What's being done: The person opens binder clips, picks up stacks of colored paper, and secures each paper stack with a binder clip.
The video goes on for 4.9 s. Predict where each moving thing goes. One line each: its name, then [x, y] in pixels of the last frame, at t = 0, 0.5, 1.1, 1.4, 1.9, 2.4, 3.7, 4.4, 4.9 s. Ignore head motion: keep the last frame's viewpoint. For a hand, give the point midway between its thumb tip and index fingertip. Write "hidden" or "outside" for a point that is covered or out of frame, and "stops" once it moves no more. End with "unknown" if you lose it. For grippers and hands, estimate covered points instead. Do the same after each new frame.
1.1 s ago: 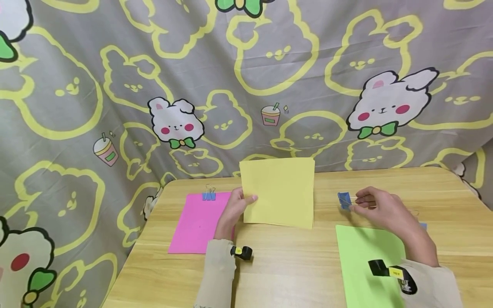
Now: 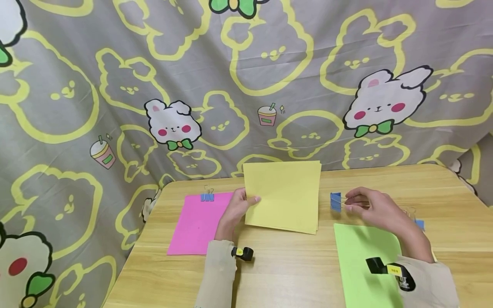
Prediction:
yellow paper stack: [282, 196] [286, 201] [287, 199] [289, 200] [294, 199] [295, 199] [294, 200] [291, 229] [290, 233]
blue binder clip: [337, 201] [334, 203] [331, 202] [329, 203] [328, 202] [329, 202] [328, 200] [317, 219] [314, 221]
left hand: [262, 196] [265, 197] [266, 197] [268, 197] [271, 197] [274, 200] [269, 194] [262, 213] [268, 215]
right hand: [346, 204] [345, 205] [343, 203] [341, 204] [340, 202] [340, 202] [340, 198] [326, 215] [321, 216]

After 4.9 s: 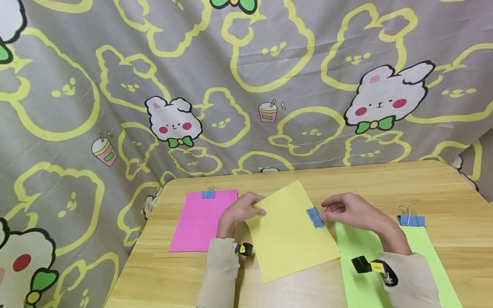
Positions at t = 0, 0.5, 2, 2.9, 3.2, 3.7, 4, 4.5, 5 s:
yellow paper stack: [291, 230] [285, 224] [276, 215] stops
blue binder clip: [315, 217] [305, 201] [278, 186] stops
blue binder clip: [412, 220] [412, 220] [405, 219] [399, 208] [403, 208] [397, 208] [396, 208] stops
left hand: [269, 212] [265, 202] [244, 203] [325, 209] [340, 213] [353, 232] [356, 236] [355, 241] [358, 237]
right hand: [322, 213] [336, 199] [413, 208] [405, 201] [405, 198] [401, 199] stops

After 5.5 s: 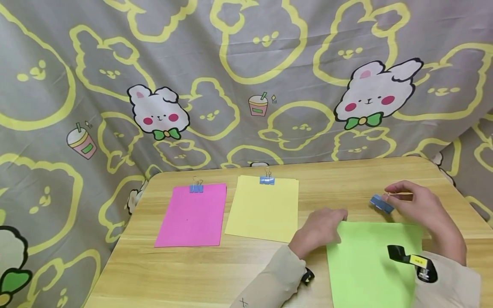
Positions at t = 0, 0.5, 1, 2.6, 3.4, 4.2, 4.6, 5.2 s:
green paper stack: [374, 264] [362, 269] [354, 262] [367, 287] [329, 255] [294, 178] [286, 181] [284, 180]
blue binder clip: [382, 204] [388, 202] [387, 202] [386, 201] [392, 201] [390, 202] [389, 202] [384, 205]
left hand: [344, 234] [329, 231] [330, 231] [362, 277] [317, 223] [268, 174] [263, 179] [261, 181]
right hand: [388, 194] [392, 193] [392, 192] [391, 191] [398, 191] [395, 191] [394, 192] [395, 198]

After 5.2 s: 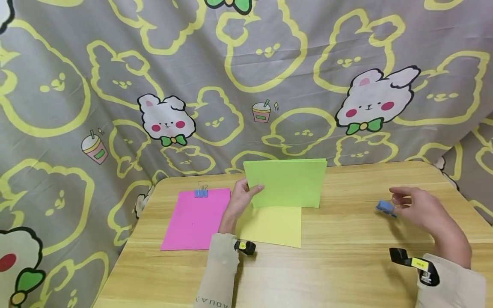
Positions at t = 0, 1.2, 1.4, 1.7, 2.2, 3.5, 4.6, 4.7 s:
green paper stack: [287, 183] [287, 182] [288, 181] [286, 182] [290, 187] [304, 195] [309, 196] [310, 196]
blue binder clip: [386, 208] [379, 207] [379, 207] [378, 207] [372, 201] [354, 192] [349, 195] [348, 195]
left hand: [264, 184] [268, 189] [268, 189] [268, 185] [270, 188] [283, 196] [288, 194] [288, 195]
right hand: [396, 201] [389, 207] [389, 209] [387, 209] [378, 205] [365, 195] [359, 196] [358, 197]

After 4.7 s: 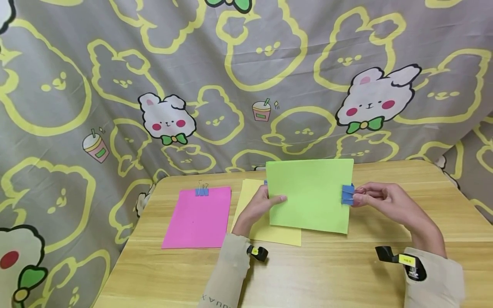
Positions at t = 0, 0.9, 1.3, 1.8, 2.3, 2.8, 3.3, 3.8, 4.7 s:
green paper stack: [310, 195] [311, 194] [312, 194] [313, 196] [325, 204] [342, 213] [360, 230] [358, 227] [347, 236]
blue binder clip: [348, 194] [348, 196] [348, 197] [350, 195] [357, 195] [368, 193] [373, 195] [359, 193] [348, 201]
left hand: [289, 194] [291, 193] [292, 193] [293, 195] [286, 204] [295, 210] [318, 228] [308, 224] [245, 186]
right hand: [358, 195] [357, 196] [358, 196] [358, 193] [365, 186] [377, 179] [373, 181] [361, 181] [347, 192]

